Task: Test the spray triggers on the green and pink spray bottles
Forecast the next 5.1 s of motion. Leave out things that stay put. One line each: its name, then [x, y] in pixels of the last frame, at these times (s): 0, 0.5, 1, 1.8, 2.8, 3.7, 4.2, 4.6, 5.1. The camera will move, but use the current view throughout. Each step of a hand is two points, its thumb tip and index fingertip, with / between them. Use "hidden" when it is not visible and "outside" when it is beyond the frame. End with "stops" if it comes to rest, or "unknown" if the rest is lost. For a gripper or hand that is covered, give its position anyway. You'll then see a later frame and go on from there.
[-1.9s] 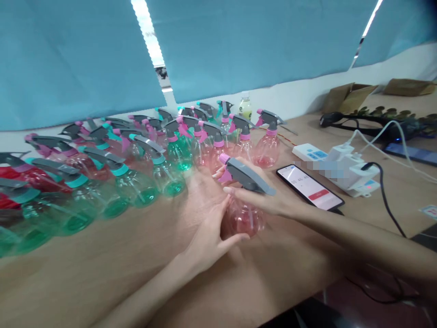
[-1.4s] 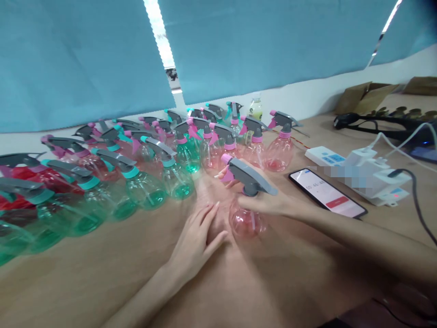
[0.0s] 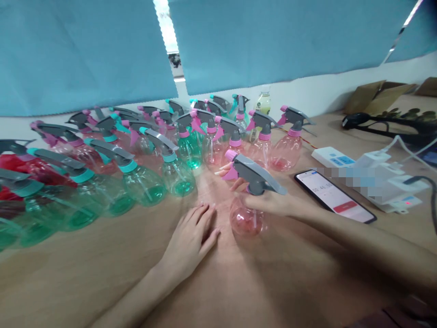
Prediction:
right hand: [241, 194]/[235, 192] [245, 197]/[217, 175] [244, 198]/[234, 195] [246, 197]/[238, 194] [249, 197]/[248, 194] [238, 194]/[222, 182] [238, 195]/[238, 193] [240, 194]/[236, 182] [244, 193]/[241, 188]

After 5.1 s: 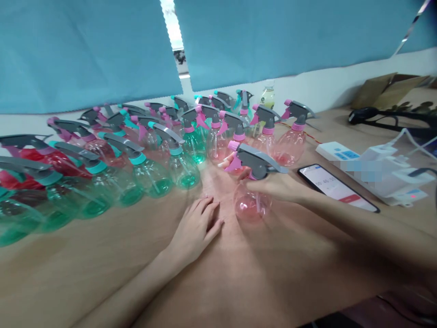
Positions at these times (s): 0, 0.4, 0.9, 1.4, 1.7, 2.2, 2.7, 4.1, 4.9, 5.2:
right hand: [247, 183]/[244, 179] [242, 181]/[245, 180] [242, 177]/[240, 177] [247, 179]/[244, 177] [244, 179]/[244, 176] [239, 181]/[237, 176] [237, 194]/[226, 167] [240, 185]/[243, 183] [240, 179]/[239, 179] [238, 180]/[242, 181]

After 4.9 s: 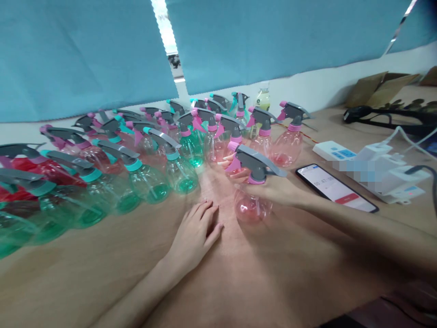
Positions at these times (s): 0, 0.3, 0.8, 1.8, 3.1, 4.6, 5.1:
left hand: [220, 223]/[219, 208] [221, 223]/[220, 209] [221, 223]/[220, 208] [222, 224]/[220, 206] [221, 223]/[221, 207] [219, 226]/[218, 211] [214, 232]/[214, 216]
right hand: [238, 183]/[237, 183] [236, 184]/[240, 185] [236, 184]/[238, 184] [239, 186]/[238, 185] [240, 183]/[245, 188] [230, 183]/[228, 176] [246, 210]/[250, 179]

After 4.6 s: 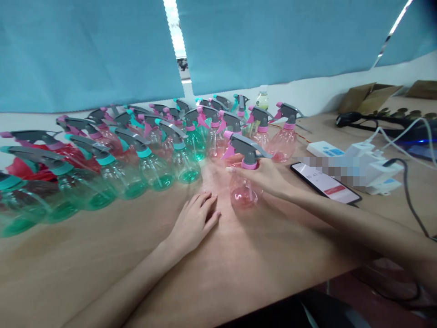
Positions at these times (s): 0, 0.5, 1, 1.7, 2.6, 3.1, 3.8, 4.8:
pink spray bottle with grey head: [247, 174] [247, 173] [218, 159] [211, 151] stops
pink spray bottle with grey head: [236, 137] [236, 137] [236, 137] [236, 137] [236, 142] [244, 157] [245, 203] [251, 190]
left hand: [219, 212]/[217, 199] [214, 217]/[214, 204] [209, 223]/[212, 208] [208, 225]/[211, 208] [220, 193]/[222, 183] [229, 199]/[227, 184] [251, 238]/[238, 194] [228, 227]/[220, 202]
right hand: [230, 168]/[229, 164] [244, 194]/[248, 167] [213, 174]/[223, 155] [205, 162]/[216, 144] [227, 149]/[234, 136] [234, 166]/[246, 155] [229, 204]/[225, 172] [251, 185]/[253, 178]

